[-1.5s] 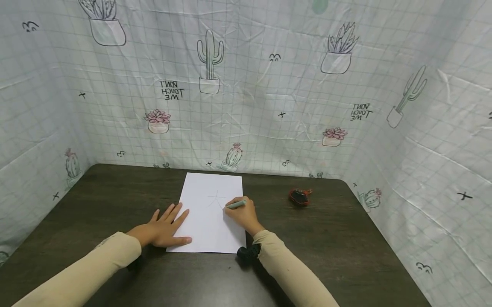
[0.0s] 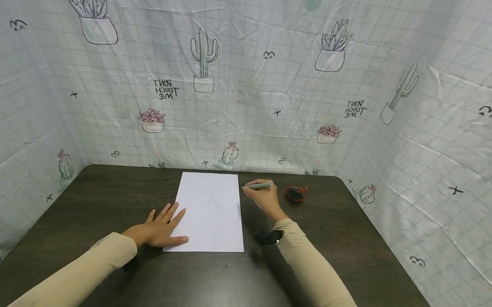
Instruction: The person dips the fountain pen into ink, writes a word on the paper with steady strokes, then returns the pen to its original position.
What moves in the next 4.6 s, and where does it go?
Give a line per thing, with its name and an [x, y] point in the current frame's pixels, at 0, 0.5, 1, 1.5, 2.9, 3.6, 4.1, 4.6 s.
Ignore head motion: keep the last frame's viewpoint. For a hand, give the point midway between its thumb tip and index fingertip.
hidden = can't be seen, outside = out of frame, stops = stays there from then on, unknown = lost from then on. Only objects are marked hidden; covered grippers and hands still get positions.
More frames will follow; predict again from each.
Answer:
pale green fountain pen: [258, 186] [287, 187] [311, 193] [325, 200] [311, 208] [321, 210] [318, 202] [315, 196]
right hand: [253, 187] [280, 187] [303, 190] [317, 195] [316, 196] [323, 198] unknown

